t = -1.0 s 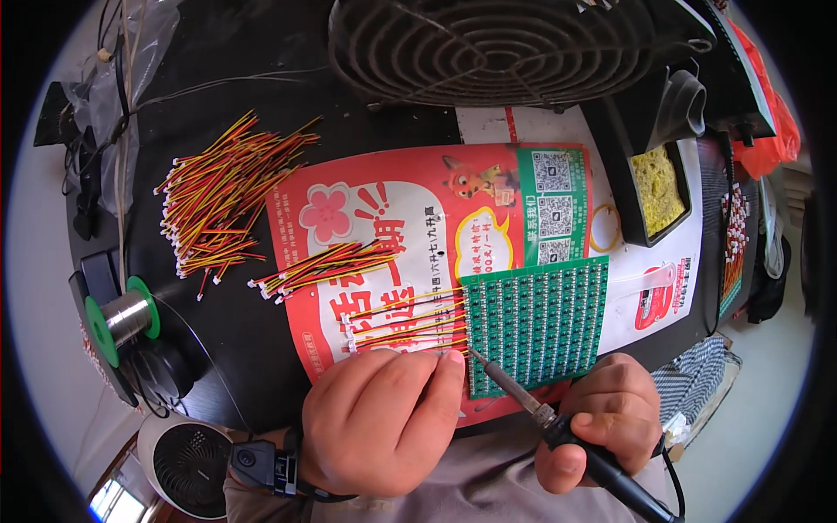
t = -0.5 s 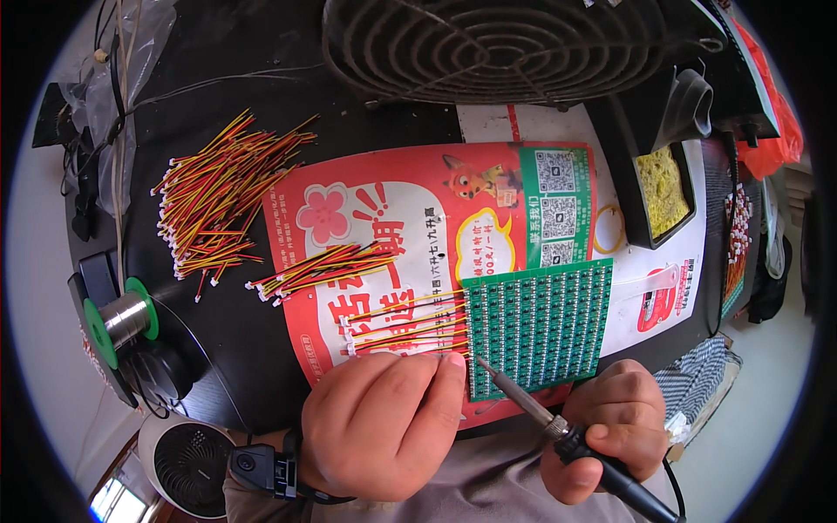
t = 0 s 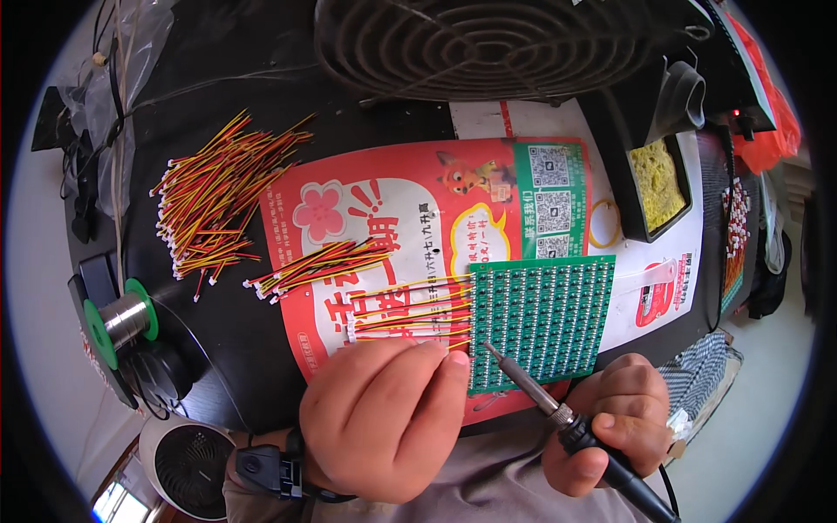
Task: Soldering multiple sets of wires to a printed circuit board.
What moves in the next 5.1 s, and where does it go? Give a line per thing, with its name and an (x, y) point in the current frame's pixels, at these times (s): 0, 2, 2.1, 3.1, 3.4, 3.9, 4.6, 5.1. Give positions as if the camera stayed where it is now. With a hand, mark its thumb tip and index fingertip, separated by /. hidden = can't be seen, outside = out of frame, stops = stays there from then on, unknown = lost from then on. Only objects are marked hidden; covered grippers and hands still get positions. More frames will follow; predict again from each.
black-handled soldering iron: (583, 437) (571, 434) (571, 433) (586, 436) (589, 431) (583, 435) (610, 442) (599, 431)
red, yellow and black wire set: (438, 343) (436, 345) (437, 344) (432, 343) (416, 347) stops
red, yellow and black wire set: hidden hidden hidden hidden hidden (308, 261) (372, 365) (413, 388)
left hand: (446, 370)/(456, 354) (441, 375)/(448, 352) (441, 374)/(448, 352) (433, 371)/(454, 352) (309, 330)/(315, 307) (271, 294)/(271, 274) (402, 390)/(396, 369) (408, 382)/(419, 370)
right hand: (571, 467)/(602, 418) (553, 456)/(588, 413) (553, 455)/(588, 413) (575, 469)/(607, 421) (560, 446)/(605, 412) (543, 444)/(591, 416) (572, 462)/(622, 422) (566, 437)/(609, 408)

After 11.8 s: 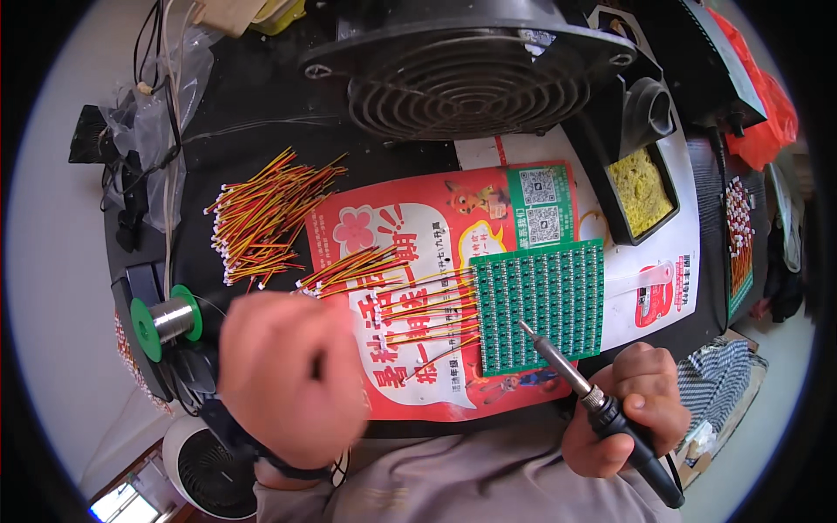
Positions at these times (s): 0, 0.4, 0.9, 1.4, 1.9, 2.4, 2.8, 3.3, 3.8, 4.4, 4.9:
black-handled soldering iron: (607, 416) (605, 416) (603, 418) (602, 425) (606, 405) (586, 423) (579, 425) (568, 418) (568, 417) (575, 422) (568, 419)
red, yellow and black wire set: hidden (341, 288) (329, 285) (281, 301) (356, 335) (456, 382) (475, 375) (456, 359) stops
left hand: (342, 318)/(344, 308) (313, 312)/(314, 298) (310, 308)/(308, 300) (263, 339)/(260, 325) (391, 362)/(394, 350) (428, 375)/(458, 362) (451, 378)/(471, 363) stops
right hand: (588, 457)/(635, 399) (597, 456)/(631, 402) (573, 455)/(623, 403) (566, 452)/(618, 405) (546, 457)/(618, 390) (568, 449)/(599, 403) (569, 447)/(593, 410) (556, 438)/(585, 401) (553, 437)/(582, 401) (570, 448)/(590, 410) (558, 439)/(583, 404)

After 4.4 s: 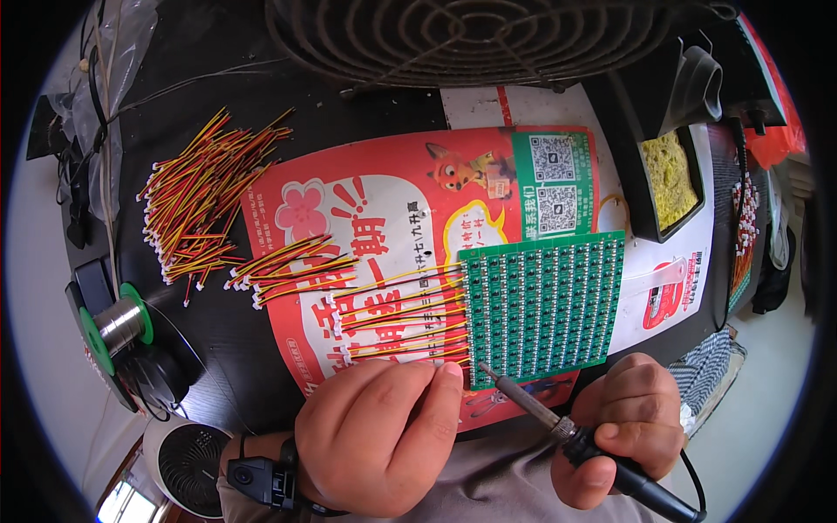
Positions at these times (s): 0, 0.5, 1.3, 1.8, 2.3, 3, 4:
black-handled soldering iron: (582, 446) (575, 444) (582, 445) (575, 444) (572, 443) (649, 455) (725, 392)
green circuit board: (543, 310) (543, 310) (543, 310) (543, 310) (543, 310) (550, 310) (574, 346)
red, yellow and black wire set: (441, 366) (441, 368) (441, 367) (441, 369) (439, 368) (446, 366) (424, 403)
thin silver solder wire: (200, 356) (200, 356) (200, 356) (200, 356) (200, 356) (200, 356) (176, 343)
left hand: (428, 391)/(455, 365) (429, 390)/(460, 368) (426, 382)/(456, 363) (425, 386)/(453, 372) (424, 382)/(449, 369) (435, 382)/(451, 370) (207, 419)/(189, 404)
right hand: (576, 476)/(599, 431) (563, 466)/(592, 425) (571, 472)/(598, 430) (564, 468)/(590, 427) (560, 466)/(586, 425) (601, 520)/(659, 484) (693, 401)/(751, 381)

